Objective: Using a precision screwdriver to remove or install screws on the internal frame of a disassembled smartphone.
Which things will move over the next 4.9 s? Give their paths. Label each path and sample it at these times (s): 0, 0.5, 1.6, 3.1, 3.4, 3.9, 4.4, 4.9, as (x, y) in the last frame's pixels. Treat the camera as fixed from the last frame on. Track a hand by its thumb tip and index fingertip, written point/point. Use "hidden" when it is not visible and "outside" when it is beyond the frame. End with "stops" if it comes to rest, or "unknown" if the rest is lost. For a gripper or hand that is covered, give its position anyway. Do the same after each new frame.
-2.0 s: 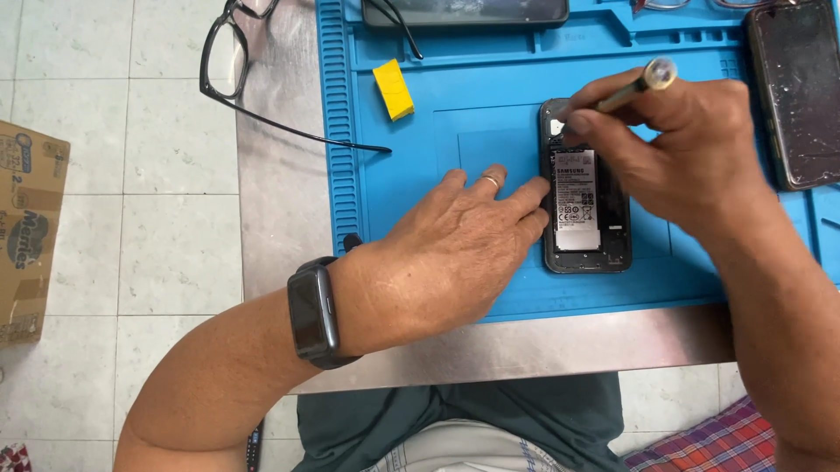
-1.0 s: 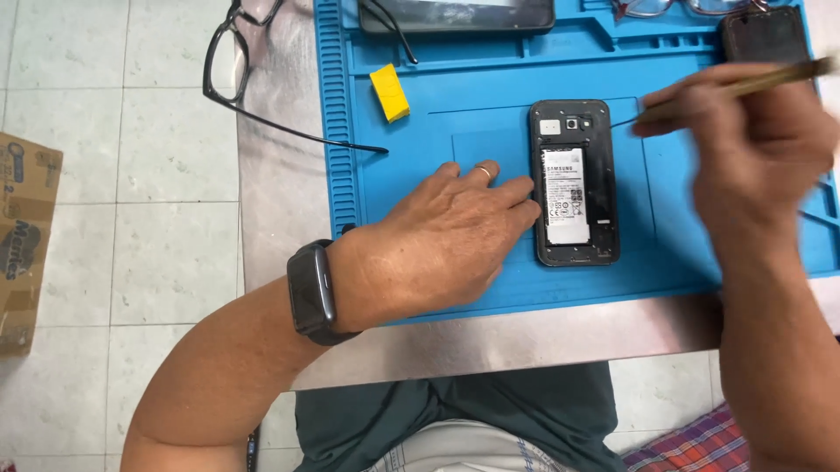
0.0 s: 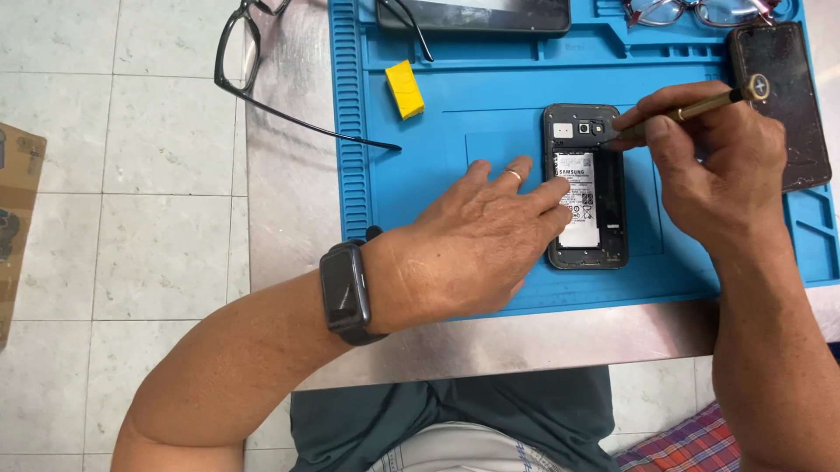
gold precision screwdriver: (682, 113) (674, 110) (720, 155) (724, 158) (723, 156) (720, 149) stops
left hand: (522, 243)/(553, 223) (513, 280)/(552, 223) stops
right hand: (657, 113)/(638, 113) (640, 109)/(632, 122) (687, 146)/(678, 148) (693, 162)/(678, 154) (689, 157)/(674, 153) (680, 151)/(654, 157) (683, 150)/(656, 158) (680, 153)/(650, 164)

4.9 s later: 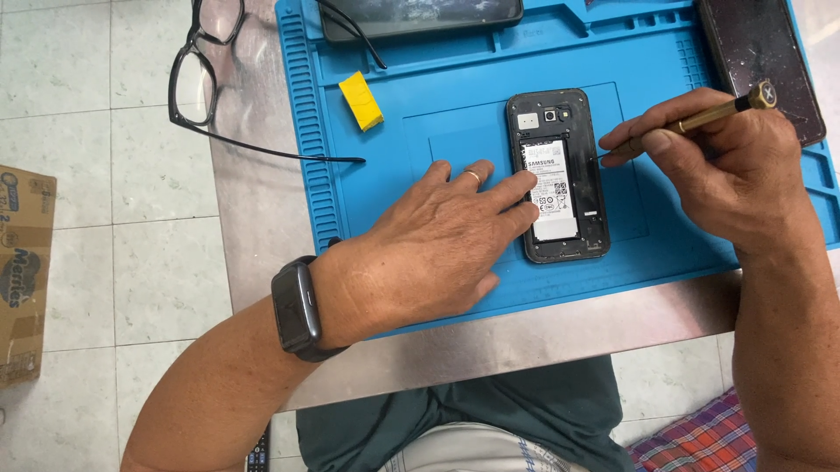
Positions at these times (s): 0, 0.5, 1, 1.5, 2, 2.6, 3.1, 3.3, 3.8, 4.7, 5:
gold precision screwdriver: (682, 126) (666, 125) (686, 139) (681, 137) (655, 128) (690, 137) (659, 145) (656, 150) (659, 150) (655, 148) (646, 166)
left hand: (486, 282)/(529, 214) (485, 282)/(528, 216) (486, 281)/(527, 218) (486, 277)/(534, 216) (485, 280)/(536, 214) (485, 276)/(538, 213) (483, 289)/(524, 221) (484, 289)/(529, 217) (485, 288)/(529, 218) (484, 289)/(531, 225) (485, 282)/(517, 226)
right hand: (644, 132)/(619, 145) (634, 140)/(607, 142) (651, 146)/(630, 144) (649, 149)/(620, 142) (624, 144)/(627, 149) (642, 142)/(621, 164) (617, 150)/(599, 163) (614, 154)/(598, 168) (620, 155)/(601, 168) (614, 169)/(602, 173) (608, 175)/(585, 181)

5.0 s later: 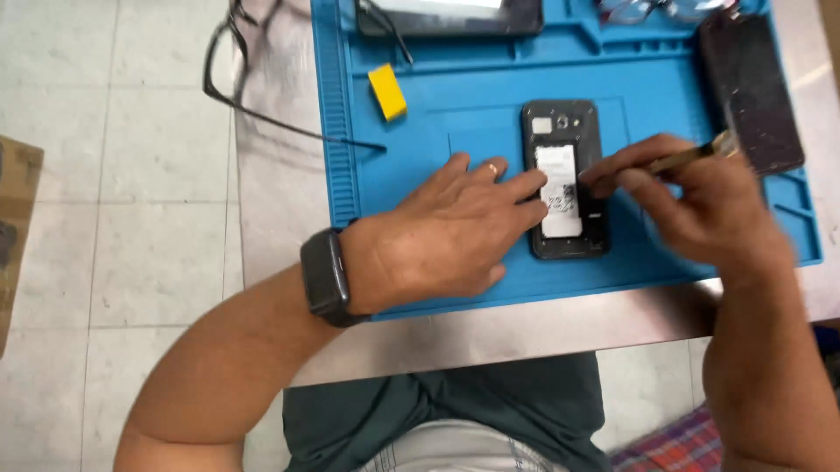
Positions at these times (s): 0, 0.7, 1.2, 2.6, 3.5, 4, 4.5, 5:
gold precision screwdriver: (660, 165) (655, 157) (716, 226) (698, 219) (709, 233) (698, 234) (683, 228) (704, 223)
right hand: (625, 171)/(600, 177) (610, 165)/(601, 188) (693, 215)/(678, 208) (666, 220)/(647, 203) (679, 222)/(663, 219) (666, 229)/(653, 223) (653, 234)/(622, 221) (675, 219)/(662, 216)

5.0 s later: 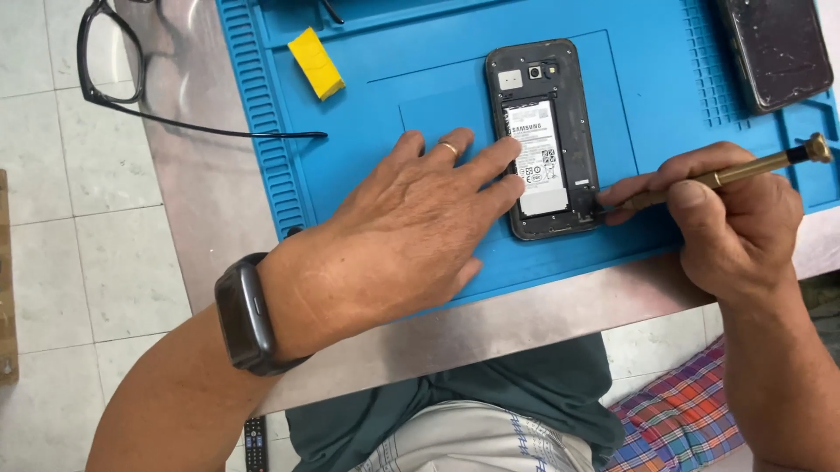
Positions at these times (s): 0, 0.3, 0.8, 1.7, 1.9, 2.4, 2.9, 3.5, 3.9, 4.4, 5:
gold precision screwdriver: (709, 181) (702, 181) (701, 186) (705, 175) (707, 179) (714, 209) (709, 217) (680, 212) (675, 207) (681, 198) (684, 215)
right hand: (674, 180)/(659, 176) (666, 182)/(653, 179) (666, 184)/(650, 186) (660, 174)/(637, 197) (663, 183)/(638, 196) (666, 211)/(658, 198) (661, 217)/(665, 206) (632, 228)/(617, 202) (611, 210)/(621, 205) (622, 201)/(626, 201) (622, 210)/(630, 210)

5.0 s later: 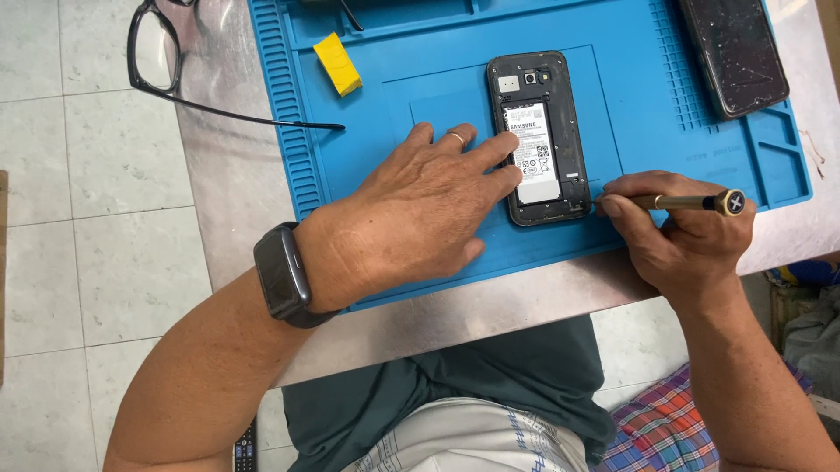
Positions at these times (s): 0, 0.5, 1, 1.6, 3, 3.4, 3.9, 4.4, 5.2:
gold precision screwdriver: (664, 202) (662, 199) (657, 201) (655, 194) (657, 201) (656, 200) (649, 179) (643, 186) (640, 195)
right hand: (610, 199)/(618, 200) (622, 196)/(626, 201) (616, 199)/(613, 194) (612, 191)/(604, 187) (611, 199)/(618, 202) (610, 201)/(619, 199) (596, 192)/(589, 189) (581, 194)/(593, 195) (588, 200)/(586, 197)

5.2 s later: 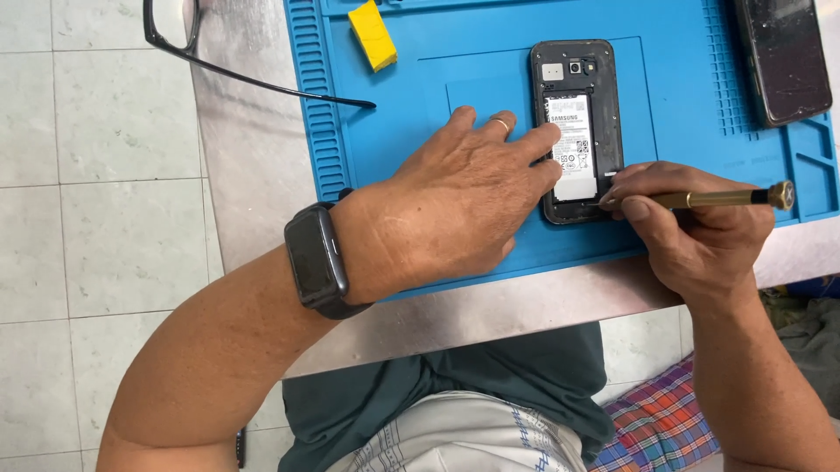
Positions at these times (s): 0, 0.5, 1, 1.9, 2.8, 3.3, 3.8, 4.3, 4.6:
gold precision screwdriver: (688, 199) (688, 200) (668, 184) (697, 211) (660, 203) (648, 202) (653, 199) (646, 203) (646, 214)
left hand: (504, 235)/(538, 181) (501, 240)/(538, 180) (507, 206)/(531, 189) (506, 211)/(534, 184) (508, 203)/(521, 200) stops
right hand: (630, 202)/(626, 198) (631, 201)/(626, 198) (612, 198)/(623, 203) (630, 197)/(618, 188) (606, 197)/(599, 195) (591, 204)/(586, 195) (591, 198)/(590, 194) (581, 202)/(589, 199) (571, 210)/(592, 213)

